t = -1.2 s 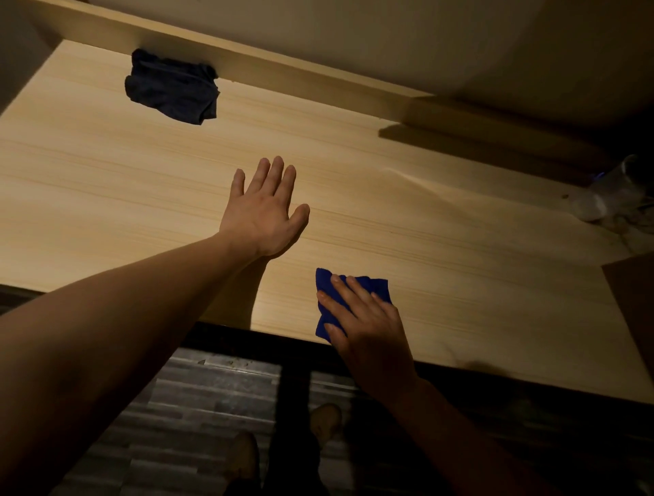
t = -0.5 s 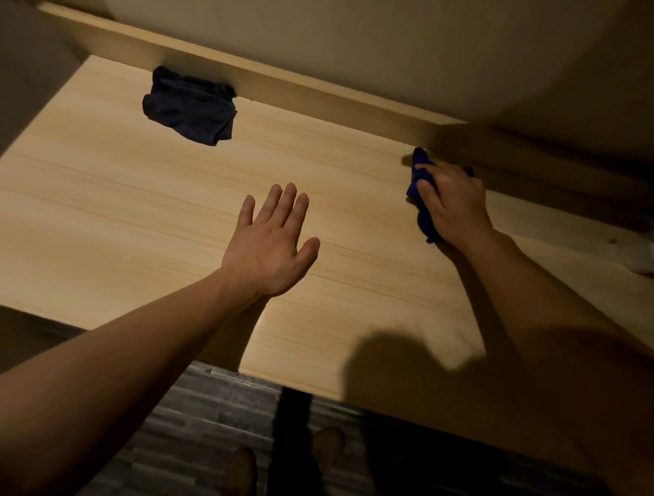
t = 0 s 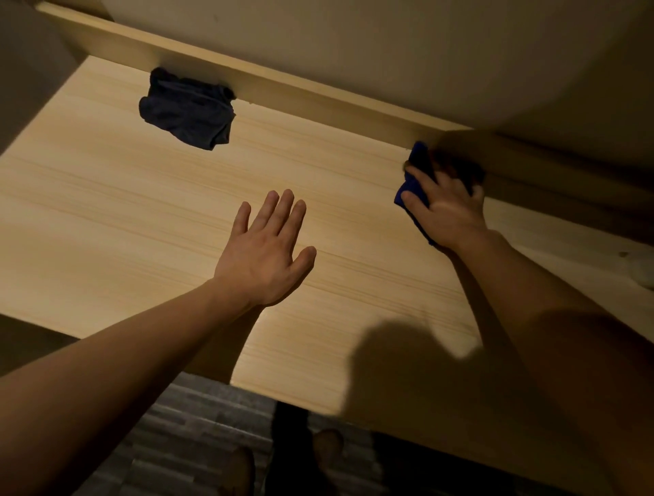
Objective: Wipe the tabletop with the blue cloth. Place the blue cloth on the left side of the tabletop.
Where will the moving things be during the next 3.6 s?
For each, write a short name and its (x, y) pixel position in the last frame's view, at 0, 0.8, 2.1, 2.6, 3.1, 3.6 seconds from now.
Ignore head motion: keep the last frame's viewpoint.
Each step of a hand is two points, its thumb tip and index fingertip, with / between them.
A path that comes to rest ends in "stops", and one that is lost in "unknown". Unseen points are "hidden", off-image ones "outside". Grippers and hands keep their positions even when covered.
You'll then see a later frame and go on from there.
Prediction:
bright blue cloth: (434, 189) (418, 296) (166, 319) (77, 216) (47, 71) (54, 76)
left hand: (312, 243)/(299, 197) (309, 242)/(296, 197) (168, 312)/(201, 294) (30, 192)/(50, 170) (2, 27)/(1, 16) (24, 127)/(35, 90)
right hand: (407, 192)/(410, 167) (383, 312)/(389, 270) (105, 372)/(181, 253) (88, 192)/(92, 184) (62, 50)/(103, 68) (68, 137)/(102, 133)

